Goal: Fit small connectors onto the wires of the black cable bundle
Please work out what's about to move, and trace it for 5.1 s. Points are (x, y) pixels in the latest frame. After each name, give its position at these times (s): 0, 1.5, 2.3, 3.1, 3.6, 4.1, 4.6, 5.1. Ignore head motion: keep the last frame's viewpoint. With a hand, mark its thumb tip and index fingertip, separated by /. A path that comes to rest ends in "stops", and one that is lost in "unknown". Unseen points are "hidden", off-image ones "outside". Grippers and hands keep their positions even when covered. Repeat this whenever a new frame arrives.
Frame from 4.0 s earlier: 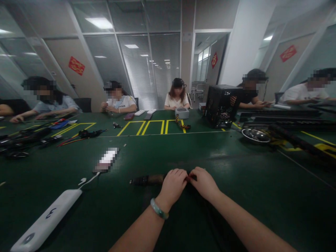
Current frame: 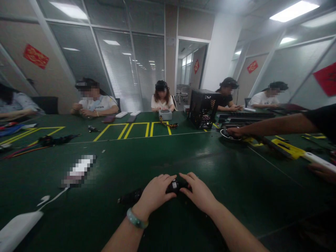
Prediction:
black cable bundle: (176, 185) (167, 177) (144, 188) stops
left hand: (175, 196)/(177, 177) (167, 181)/(168, 170) (173, 187)/(174, 184) (173, 187)/(175, 184) (175, 187)/(176, 185) (175, 186)/(176, 185) (175, 187)/(176, 185) (175, 189)/(175, 183)
right hand: (183, 190)/(180, 175) (177, 185)/(179, 185) (180, 184)/(181, 186) (182, 185)/(183, 187) (180, 186)/(180, 188) (177, 185)/(178, 182) (179, 184)/(178, 187) (179, 185)/(179, 187)

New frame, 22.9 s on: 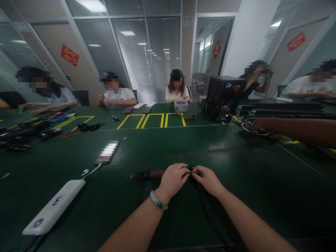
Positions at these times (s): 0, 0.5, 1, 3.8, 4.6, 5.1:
black cable bundle: hidden hidden hidden (240, 193) (183, 200) (185, 203)
left hand: (188, 174)/(190, 172) (187, 175)/(188, 174) (185, 176)/(191, 161) (197, 187)/(202, 171) (194, 185)/(196, 183) (197, 222)/(201, 196)
right hand: (193, 174)/(192, 175) (190, 173)/(192, 175) (190, 172)/(191, 173) (243, 212)/(248, 196) unknown

